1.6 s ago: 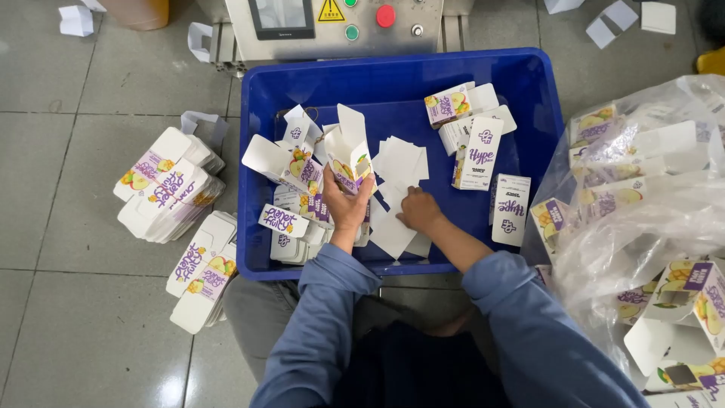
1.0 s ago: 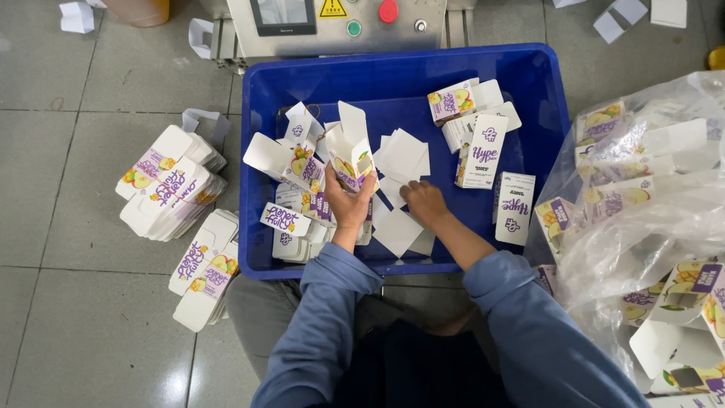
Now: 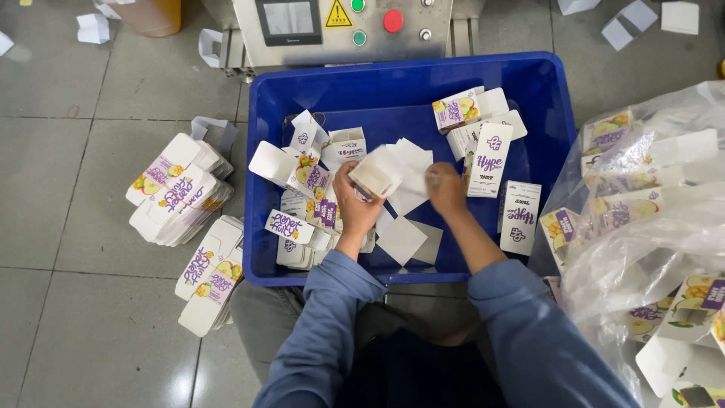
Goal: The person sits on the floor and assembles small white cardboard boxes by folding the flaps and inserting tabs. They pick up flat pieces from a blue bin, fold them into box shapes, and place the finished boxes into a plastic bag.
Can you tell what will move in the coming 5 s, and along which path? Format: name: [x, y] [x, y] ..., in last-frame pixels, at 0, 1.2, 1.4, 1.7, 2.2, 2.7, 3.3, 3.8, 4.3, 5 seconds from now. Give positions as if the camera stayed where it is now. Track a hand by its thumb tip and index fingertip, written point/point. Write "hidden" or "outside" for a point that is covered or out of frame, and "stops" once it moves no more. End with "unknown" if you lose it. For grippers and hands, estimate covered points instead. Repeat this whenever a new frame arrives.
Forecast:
white fruit-print carton: [375, 177] [398, 198] [389, 203] [404, 198] [397, 197] [391, 193] [387, 197] [366, 182] [287, 194] [403, 159]
white fruit-print carton: [488, 160] [488, 160] [488, 160] [488, 160] [488, 160] [488, 160] [488, 160] [488, 160] [487, 156] [411, 177]
white square insert card: [412, 165] [413, 198] [404, 209] hidden hidden hidden [391, 198] hidden hidden hidden
left hand: [386, 195]/[355, 164] [411, 209]/[392, 173] [400, 204]/[374, 180] [403, 200]/[385, 178] [401, 197]/[378, 188] [395, 194]/[372, 185] [405, 198]/[371, 178] [392, 186]/[355, 171] [291, 190]/[280, 193] [402, 202]/[374, 168]
right hand: [428, 175]/[428, 170] [421, 189]/[412, 178] [412, 194]/[411, 194] [403, 198]/[407, 203] [401, 201]/[405, 207] [391, 197]/[389, 203] [427, 173]/[434, 183] [429, 169]/[426, 168] [439, 173]/[451, 157] [406, 196]/[432, 154]

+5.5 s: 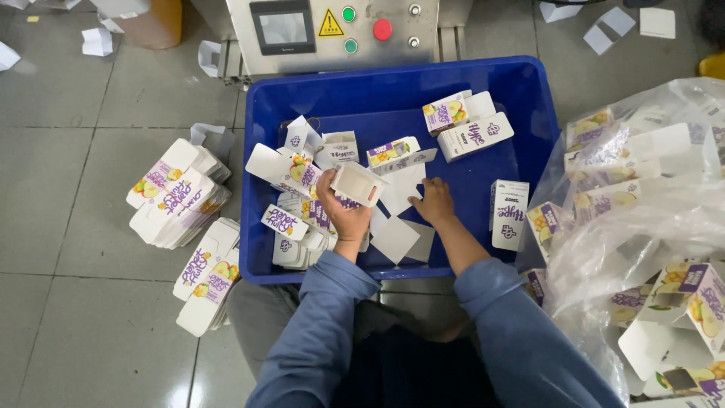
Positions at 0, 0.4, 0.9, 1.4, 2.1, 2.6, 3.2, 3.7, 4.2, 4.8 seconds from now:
white fruit-print carton: [356, 187] [347, 188] [349, 185] [374, 181] [362, 176] [361, 175] [368, 185] [377, 176] [378, 186] [377, 193]
white square insert card: [399, 196] [397, 191] [389, 234] [387, 236] [388, 233] [390, 225] [393, 219] [440, 171] [428, 177] [408, 199]
left hand: [379, 187]/[334, 172] [374, 185]/[324, 171] [374, 187]/[328, 172] [388, 191]/[352, 170] [383, 189]/[344, 169] [384, 189]/[344, 170] [386, 192]/[347, 176] [393, 197]/[352, 169] [387, 205]/[356, 182] [384, 204]/[366, 181]
right hand: [411, 198]/[424, 180] [407, 190]/[412, 181] [396, 227]/[396, 217] [400, 240]/[400, 235] [404, 251]/[392, 230] [408, 234]/[407, 234] [403, 221]/[405, 219] [441, 172]/[457, 158] [420, 197]/[434, 167] [402, 208]/[403, 188]

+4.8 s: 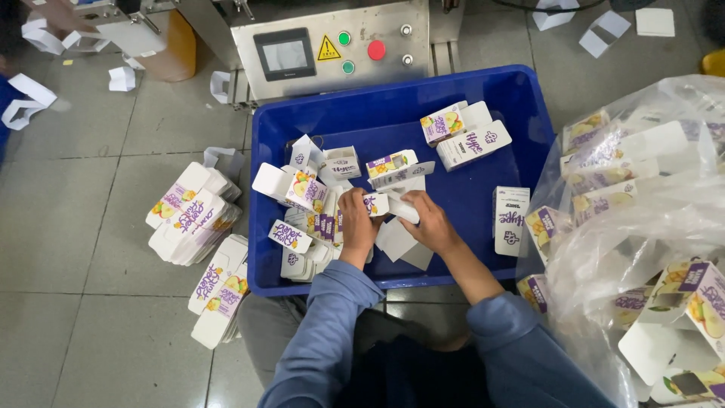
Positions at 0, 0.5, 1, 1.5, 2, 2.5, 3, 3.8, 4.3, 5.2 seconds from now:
white fruit-print carton: [395, 169] [395, 169] [395, 169] [395, 169] [395, 169] [395, 169] [395, 167] [327, 133] stops
white fruit-print carton: [376, 204] [382, 206] [403, 206] [397, 199] [352, 195] [275, 139] [287, 135] stops
white square insert card: [403, 209] [401, 208] [387, 204] [372, 199] [356, 194] hidden hidden hidden hidden hidden
left hand: [384, 215]/[364, 193] [383, 212]/[368, 191] [395, 211]/[394, 192] [392, 209]/[382, 189] [373, 194]/[343, 190] [300, 140]/[242, 155] [384, 217]/[368, 229] [393, 215]/[389, 219] [389, 219]/[378, 232] [392, 215]/[383, 212]
right hand: [400, 217]/[400, 198] [409, 206]/[411, 196] [413, 200]/[412, 204] [417, 195]/[407, 187] [431, 195]/[434, 180] [414, 207]/[409, 202] [431, 180]/[429, 154] [451, 138]/[458, 127] [469, 150]/[483, 135] [418, 168]/[422, 164]

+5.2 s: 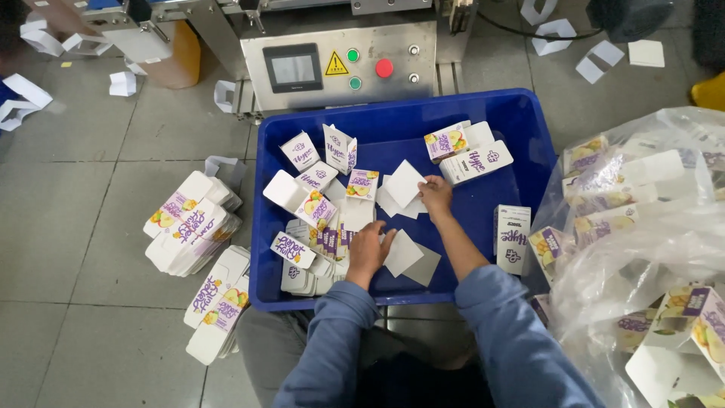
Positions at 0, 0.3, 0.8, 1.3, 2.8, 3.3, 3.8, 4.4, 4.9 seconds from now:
white fruit-print carton: [476, 162] [476, 162] [476, 162] [476, 162] [476, 162] [476, 162] [476, 162] [474, 162] [407, 162]
white square insert card: [404, 184] [392, 203] [392, 229] [390, 213] [386, 218] [393, 211] [392, 205] [402, 193] [402, 193]
left hand: [394, 230]/[385, 227] [388, 204]/[385, 207] [388, 218]/[382, 214] [388, 214]/[383, 215] [375, 222]/[379, 226] [391, 218]/[384, 209] [389, 209]/[371, 205] [403, 220]/[391, 237] [414, 222]/[367, 185]
right hand: [419, 184]/[423, 180] [411, 200]/[413, 191] [401, 210]/[396, 204] [402, 213]/[407, 205] [396, 226]/[395, 215] [402, 220]/[403, 209] [400, 213]/[402, 200] [490, 158]/[515, 160] [410, 176]/[405, 173]

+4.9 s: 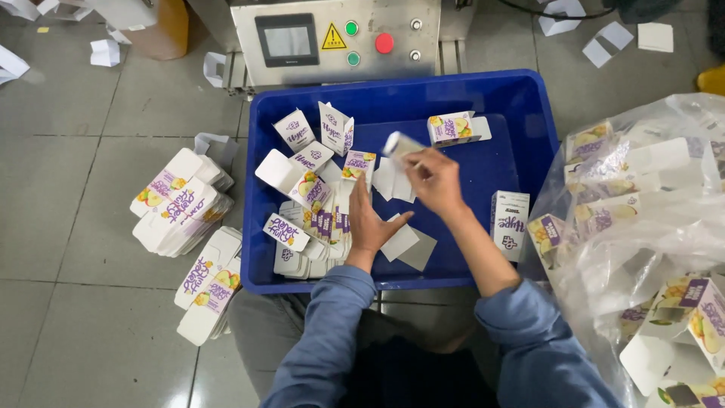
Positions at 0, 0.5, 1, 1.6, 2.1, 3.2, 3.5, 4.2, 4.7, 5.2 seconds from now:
white fruit-print carton: [406, 151] [364, 198] [369, 201] [382, 199] [382, 191] [395, 203] [398, 207] [299, 139] [314, 124] [314, 124]
white square insert card: [398, 181] [407, 178] [419, 177] [416, 171] [422, 174] hidden hidden hidden hidden hidden
left hand: [411, 211]/[363, 173] [391, 201]/[343, 180] [378, 192]/[353, 187] [391, 211]/[381, 202] [375, 218]/[368, 194] [373, 217]/[380, 196] [374, 217]/[386, 194] [329, 164]/[320, 169] [416, 233]/[394, 242] [389, 211]/[382, 193]
right hand: [407, 164]/[403, 161] [410, 192]/[420, 191] [426, 182]/[435, 173] [419, 181]/[425, 166] [435, 173]/[434, 166] [402, 201]/[400, 208] [399, 210]/[399, 225] [410, 187]/[410, 188] [457, 156]/[473, 124] [454, 147]/[454, 143]

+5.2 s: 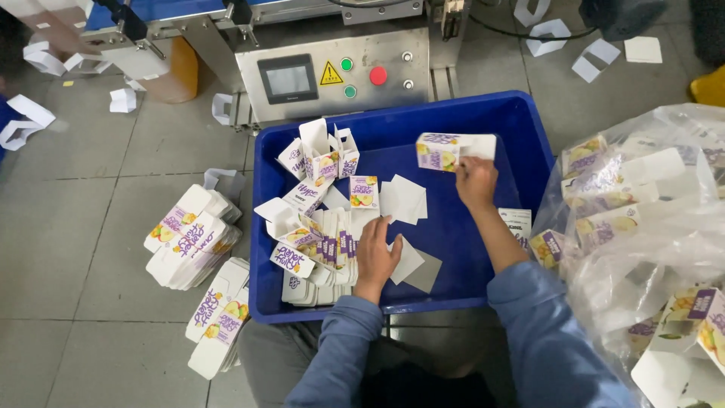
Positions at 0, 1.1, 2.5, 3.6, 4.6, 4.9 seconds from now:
white fruit-print carton: [447, 152] [361, 211] [356, 215] [376, 217] [382, 219] [378, 225]
white square insert card: [406, 197] [408, 186] [409, 217] [398, 228] [396, 226] [392, 227]
left hand: [398, 235]/[391, 217] [392, 222]/[346, 212] [383, 222]/[342, 215] [382, 226]/[387, 215] [390, 228]/[389, 220] [389, 230]/[386, 214]
right hand: [458, 168]/[458, 164] [422, 187]/[423, 182] [417, 215]/[415, 206] [398, 217]/[397, 217] [401, 221]/[409, 224] [403, 219]/[398, 219]

